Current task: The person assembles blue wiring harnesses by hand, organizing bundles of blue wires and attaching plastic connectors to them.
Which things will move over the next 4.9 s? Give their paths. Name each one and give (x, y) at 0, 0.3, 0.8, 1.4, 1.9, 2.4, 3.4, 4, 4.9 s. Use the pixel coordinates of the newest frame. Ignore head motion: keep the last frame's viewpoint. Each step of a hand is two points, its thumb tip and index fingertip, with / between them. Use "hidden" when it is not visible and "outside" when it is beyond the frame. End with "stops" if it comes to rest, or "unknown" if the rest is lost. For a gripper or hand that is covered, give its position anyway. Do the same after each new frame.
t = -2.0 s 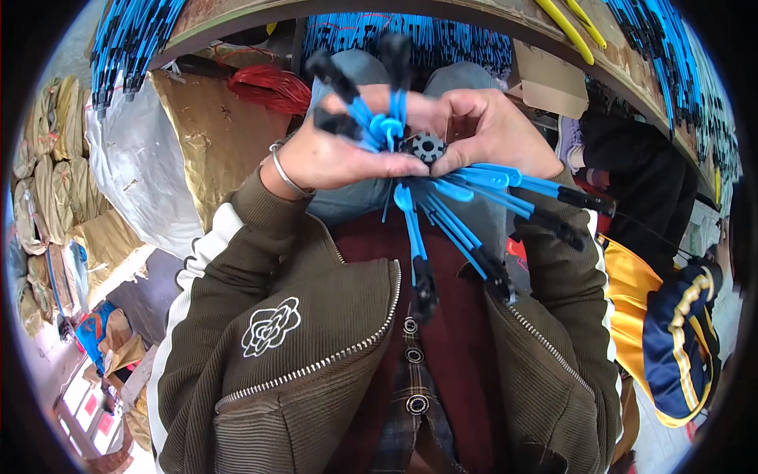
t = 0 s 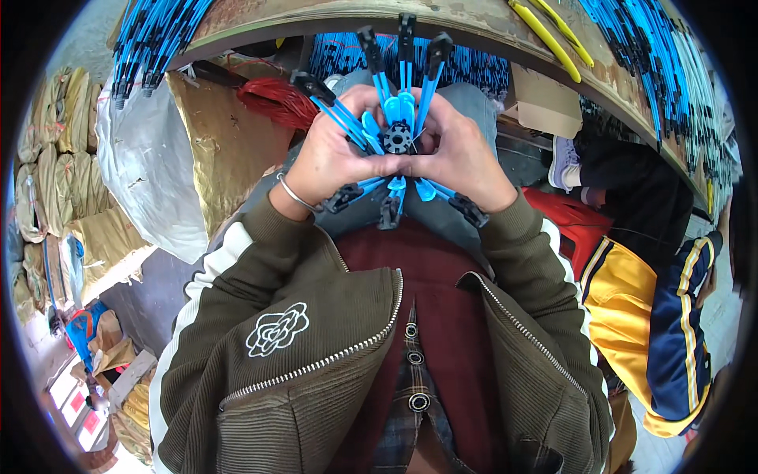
blue rib assembly with round hub: (399, 139) (402, 135) (402, 141) (410, 133) (418, 119) (418, 129) (409, 148) (426, 139) (404, 136)
yellow-handled pliers: (547, 30) (547, 30) (547, 30) (547, 30) (547, 30) (547, 30) (494, 179) (501, 166) (472, 174)
left hand: (403, 161)/(386, 120) (411, 161)/(400, 119) (410, 161)/(408, 125) (425, 150)/(419, 108) (431, 131)/(424, 102) (428, 146)/(428, 114) (437, 184)/(433, 145) (437, 182)/(444, 136) (418, 183)/(430, 147)
right hand: (398, 165)/(412, 100) (405, 146)/(442, 79) (412, 160)/(414, 135) (434, 153)/(436, 126) (452, 127)/(446, 119) (464, 123)/(455, 128) (501, 187)/(511, 150) (515, 171)/(506, 163) (486, 230)/(477, 171)

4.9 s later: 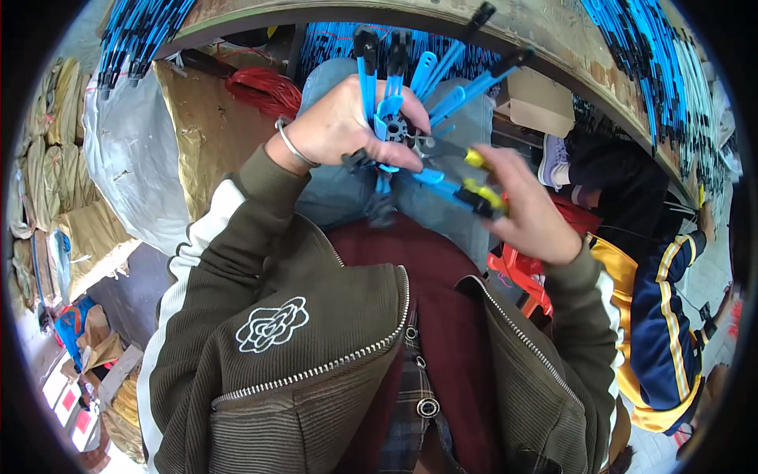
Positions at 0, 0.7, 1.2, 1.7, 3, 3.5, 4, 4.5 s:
blue rib assembly with round hub: (396, 128) (394, 132) (401, 128) (394, 145) (420, 91) hidden outside hidden
yellow-handled pliers: (464, 168) (461, 199) (464, 179) (471, 197) (479, 156) (555, 81) (536, 17) outside
left hand: (409, 177)/(422, 141) (412, 180)/(426, 145) (424, 166)/(428, 131) (404, 184)/(415, 147) (424, 126)/(423, 99) unknown
right hand: (477, 226)/(470, 166) (479, 235)/(456, 202) (491, 218)/(473, 155) (494, 247)/(477, 180) (481, 188)/(480, 159) (552, 127)/(559, 82) (551, 76)/(555, 33) (512, 22)/outside

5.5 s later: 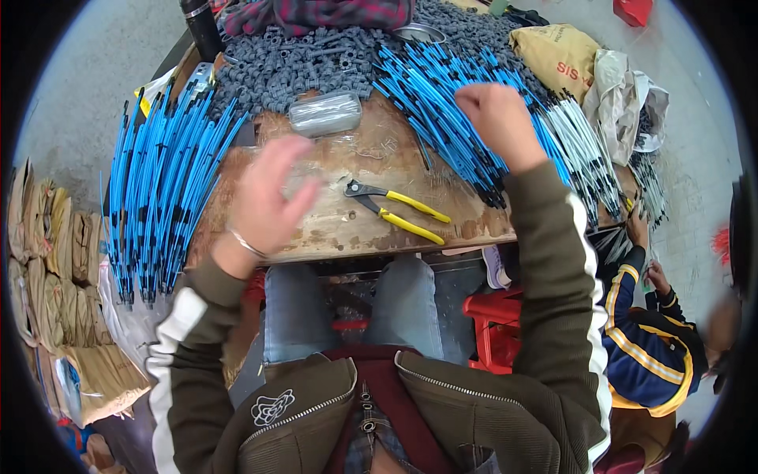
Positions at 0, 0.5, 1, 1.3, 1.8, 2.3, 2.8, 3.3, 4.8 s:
bunch of blue ribs with black tips: hidden (441, 105) (343, 162) (342, 181) (339, 186) (346, 188) (337, 183) (325, 183) (307, 210)
left hand: (315, 181)/(308, 148) (383, 219)/(380, 196) (290, 131)/(299, 121) (320, 153)/(328, 144) (322, 152)/(333, 146) (302, 137)/(318, 129) (306, 136)/(318, 131) (298, 140)/(305, 129) (285, 193)/(289, 175)
right hand: (462, 98)/(461, 99) (451, 73)/(457, 74) (374, 175)/(380, 182) (419, 55)/(420, 53) (416, 74)/(421, 68) (379, 156)/(367, 129) (362, 190)/(350, 168) (352, 180)/(350, 174) (345, 221)/(353, 218)

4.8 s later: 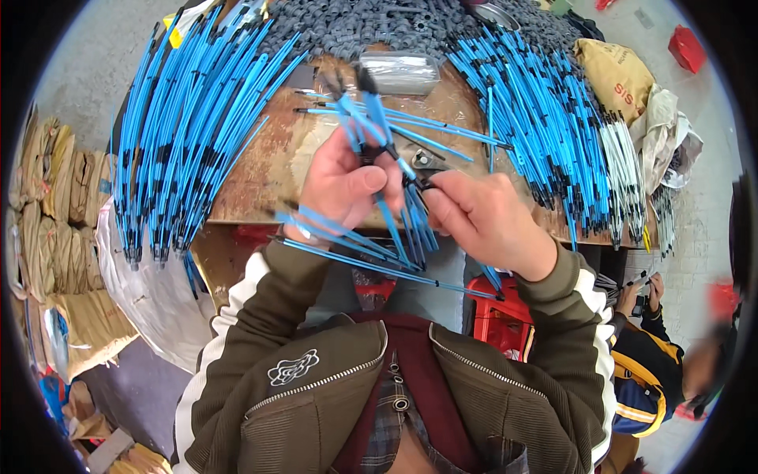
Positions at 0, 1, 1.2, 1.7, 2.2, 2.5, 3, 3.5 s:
bunch of blue ribs with black tips: (391, 178) (361, 339) (385, 215) (395, 207) (399, 221) (377, 206) (395, 193) (402, 214)
left hand: (373, 155)/(378, 135) (330, 335)/(365, 331) (371, 179)/(390, 175) (378, 190)/(396, 176) (402, 215)/(411, 207) (356, 171)/(371, 165) (380, 166)/(387, 146) (404, 218)/(415, 191)
right hand: (432, 198)/(436, 196) (686, 178)/(663, 146) (522, 243)/(497, 242) (462, 131)/(466, 132) (504, 89)/(514, 89) (607, 122)/(583, 108) (460, 120)/(463, 117) (503, 82)/(500, 83)

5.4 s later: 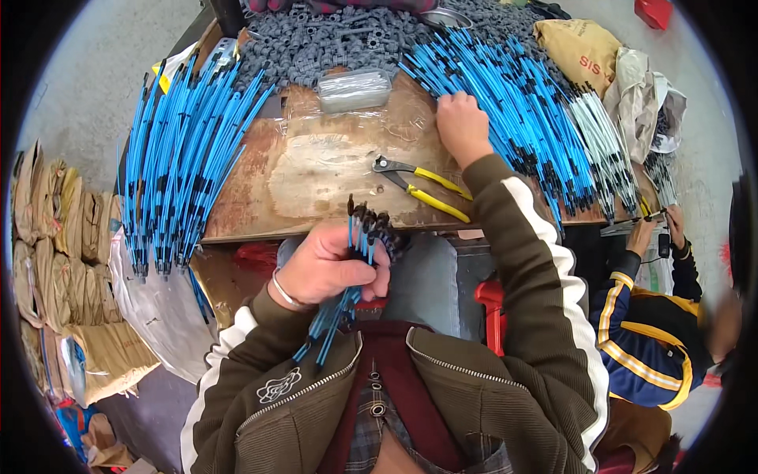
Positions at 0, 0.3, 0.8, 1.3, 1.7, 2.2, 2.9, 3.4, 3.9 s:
bunch of blue ribs with black tips: (361, 261) (343, 202) (337, 205) (339, 214) (345, 215) (360, 266) (349, 249) (339, 224) (336, 230)
left hand: (369, 265)/(378, 245) (341, 199)/(350, 182) (325, 181)/(338, 169) (320, 188)/(332, 176) (329, 190)/(344, 178) (368, 271)/(374, 251) (355, 241)/(364, 228) (342, 211)/(350, 200) (344, 230)/(354, 219)
right hand: (446, 106)/(449, 102) (465, 95)/(467, 96) (478, 76)/(485, 84) (588, 206)/(588, 191) (453, 232)/(438, 227) (409, 254)/(405, 238) (363, 195)/(358, 167) (398, 176)/(392, 155) (375, 213)/(352, 208)

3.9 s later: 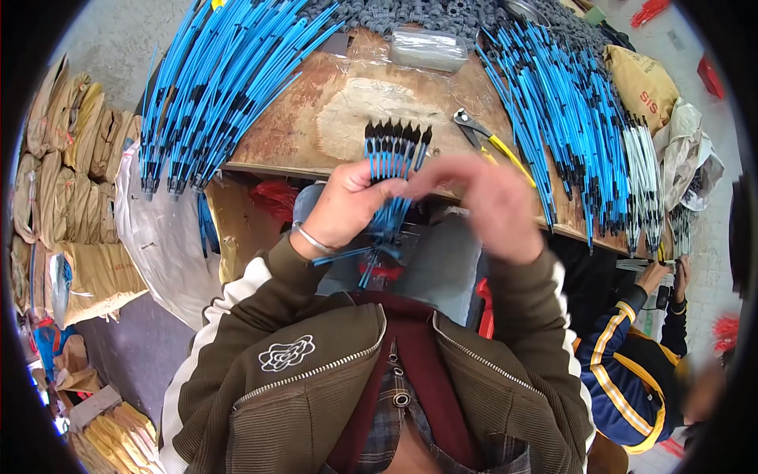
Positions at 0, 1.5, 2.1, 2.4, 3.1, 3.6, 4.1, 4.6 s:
thin metal wire: hidden (442, 141) (437, 141) (429, 142) (428, 146) (420, 153) (404, 151) (408, 174)
left hand: (400, 185)/(413, 177) (405, 172)/(415, 163) (410, 180)/(419, 168) (409, 183)/(420, 172) (410, 186)/(422, 172) (412, 191)/(424, 175) (408, 193)/(421, 180) (407, 205)/(422, 196)
right hand: (455, 175)/(426, 163) (460, 157)/(456, 140) (466, 164)/(457, 143) (458, 161)/(449, 141) (461, 164)/(450, 143) (452, 152)/(440, 138) (463, 129)/(469, 73) (437, 42)/(438, 37)

